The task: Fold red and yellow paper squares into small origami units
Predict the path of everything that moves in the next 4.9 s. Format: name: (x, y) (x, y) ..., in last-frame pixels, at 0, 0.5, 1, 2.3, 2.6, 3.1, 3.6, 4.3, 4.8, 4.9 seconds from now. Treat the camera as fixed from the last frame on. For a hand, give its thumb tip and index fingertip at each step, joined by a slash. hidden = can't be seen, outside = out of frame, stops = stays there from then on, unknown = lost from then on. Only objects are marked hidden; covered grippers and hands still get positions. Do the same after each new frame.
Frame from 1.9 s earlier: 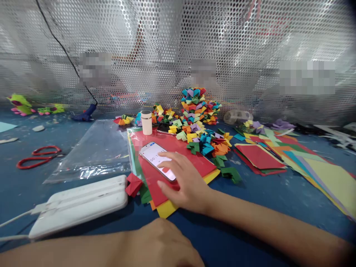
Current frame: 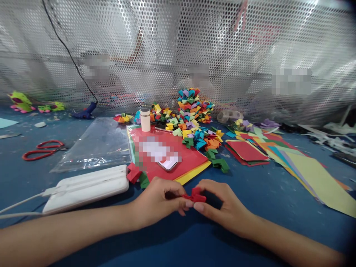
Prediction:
red origami unit: (196, 196) (198, 189) (198, 187) (195, 188) (195, 189) (196, 191) stops
left hand: (196, 204)/(187, 210) (193, 195)/(191, 190) (193, 193)/(187, 182) (187, 190)/(181, 186) (187, 192)/(183, 187) (187, 194)/(184, 187) (187, 193)/(184, 186) (187, 193)/(182, 186) stops
right hand: (192, 201)/(195, 203) (196, 188)/(200, 198) (195, 191)/(198, 196) (192, 190)/(195, 198) (193, 192)/(194, 190) (196, 195)/(196, 191) (196, 196)/(197, 192) (195, 194)/(195, 190) (194, 194)/(194, 189) (193, 196)/(193, 188)

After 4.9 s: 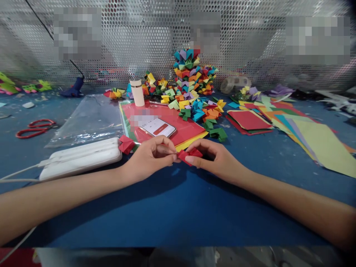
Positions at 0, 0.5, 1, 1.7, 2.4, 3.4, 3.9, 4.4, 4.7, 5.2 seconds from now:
left hand: (179, 158)/(173, 153) (180, 158)/(174, 153) (182, 161)/(174, 149) (183, 158)/(182, 153) (186, 157)/(179, 149) (186, 154)/(179, 146) (186, 155)/(179, 145) (184, 159)/(179, 154) (186, 159)/(181, 156) (184, 153)/(179, 144)
right hand: (185, 160)/(187, 154) (188, 155)/(191, 159) (191, 152)/(192, 161) (188, 155)/(189, 160) (186, 156)/(189, 161) (183, 162)/(194, 171) (187, 152)/(190, 160) (185, 154)/(192, 164) (186, 158)/(187, 159) (216, 118)/(210, 116)

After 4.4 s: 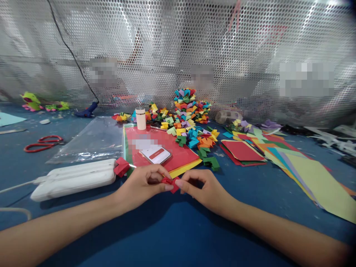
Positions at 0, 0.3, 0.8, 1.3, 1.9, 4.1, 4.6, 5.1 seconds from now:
green origami unit: (203, 153) (203, 153) (203, 153) (203, 153) (202, 143) (182, 141) stops
left hand: (173, 187)/(168, 181) (174, 188)/(170, 184) (172, 181)/(169, 171) (173, 194)/(175, 189) (173, 197)/(177, 189) (168, 192)/(173, 177) (170, 199)/(177, 191) (170, 199)/(177, 191)
right hand: (174, 182)/(180, 193) (174, 186)/(176, 187) (201, 151)/(197, 148) (212, 144)/(214, 134) (201, 151)/(206, 136) unknown

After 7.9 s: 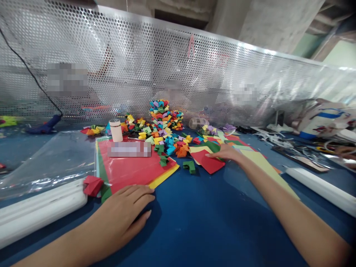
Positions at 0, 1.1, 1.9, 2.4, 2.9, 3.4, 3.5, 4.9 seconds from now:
stack of colored paper squares: (207, 159) (210, 155) (154, 177) (154, 181) (146, 187) (148, 177) (148, 176) (186, 165)
red paper square: (208, 161) (211, 162) (173, 184) (163, 188) (153, 192) (152, 176) (154, 176) (192, 166)
left hand: (148, 211)/(157, 201) (148, 210)/(157, 201) (148, 212)/(156, 209) (146, 211)/(150, 206) (152, 220)/(157, 189) (140, 193)/(141, 182) (140, 195)/(143, 181) (107, 168)/(122, 167)
right hand: (207, 153)/(213, 149) (209, 151)/(210, 142) (181, 157)/(183, 145) (171, 167)/(173, 155) (167, 173)/(173, 148) (163, 197)/(155, 180) (165, 183)/(164, 163) (188, 158)/(189, 146)

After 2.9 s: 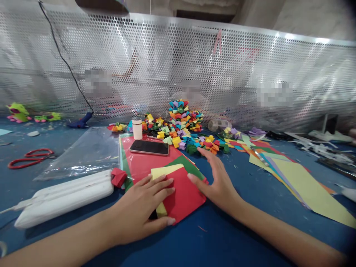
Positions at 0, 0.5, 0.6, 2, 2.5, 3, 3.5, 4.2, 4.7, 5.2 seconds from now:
stack of colored paper squares: (178, 189) (175, 178) (176, 177) (219, 170) (218, 169) (203, 169) stops
red paper square: (183, 194) (178, 178) (181, 177) (219, 172) (218, 171) (213, 169) (209, 171) (210, 169) (166, 174) (167, 176)
left hand: (173, 223)/(178, 191) (161, 192)/(161, 181) (161, 195)/(164, 181) (133, 164)/(145, 165) (185, 147)/(187, 138) (183, 205)/(188, 203) (176, 205)/(184, 203) (177, 201)/(184, 195) (166, 164)/(175, 168) (159, 158)/(174, 162)
right hand: (189, 176)/(196, 151) (184, 201)/(176, 181) (187, 186)/(184, 165) (210, 162)/(210, 150) (210, 154)/(214, 147) (207, 143)/(207, 141) (192, 162)/(192, 155) (204, 164)/(200, 162) (172, 201)/(166, 184) (179, 195)/(176, 195)

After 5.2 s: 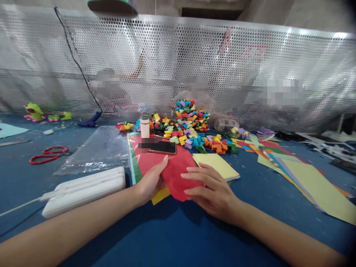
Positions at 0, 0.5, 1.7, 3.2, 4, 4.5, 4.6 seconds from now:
red paper square: (181, 174) (182, 175) (188, 174) (188, 175) (192, 165) (185, 173) (186, 171)
left hand: (170, 157)/(184, 161) (168, 156)/(182, 158) (188, 179)/(185, 173) (189, 177)/(185, 173) (186, 172)/(184, 173) (188, 178)/(187, 193) (185, 172)/(187, 195)
right hand: (191, 193)/(188, 193) (200, 183)/(190, 182) (192, 176)/(196, 159) (202, 164)/(200, 162) (197, 168)/(204, 155) (191, 179)/(197, 164) (192, 178)/(199, 163)

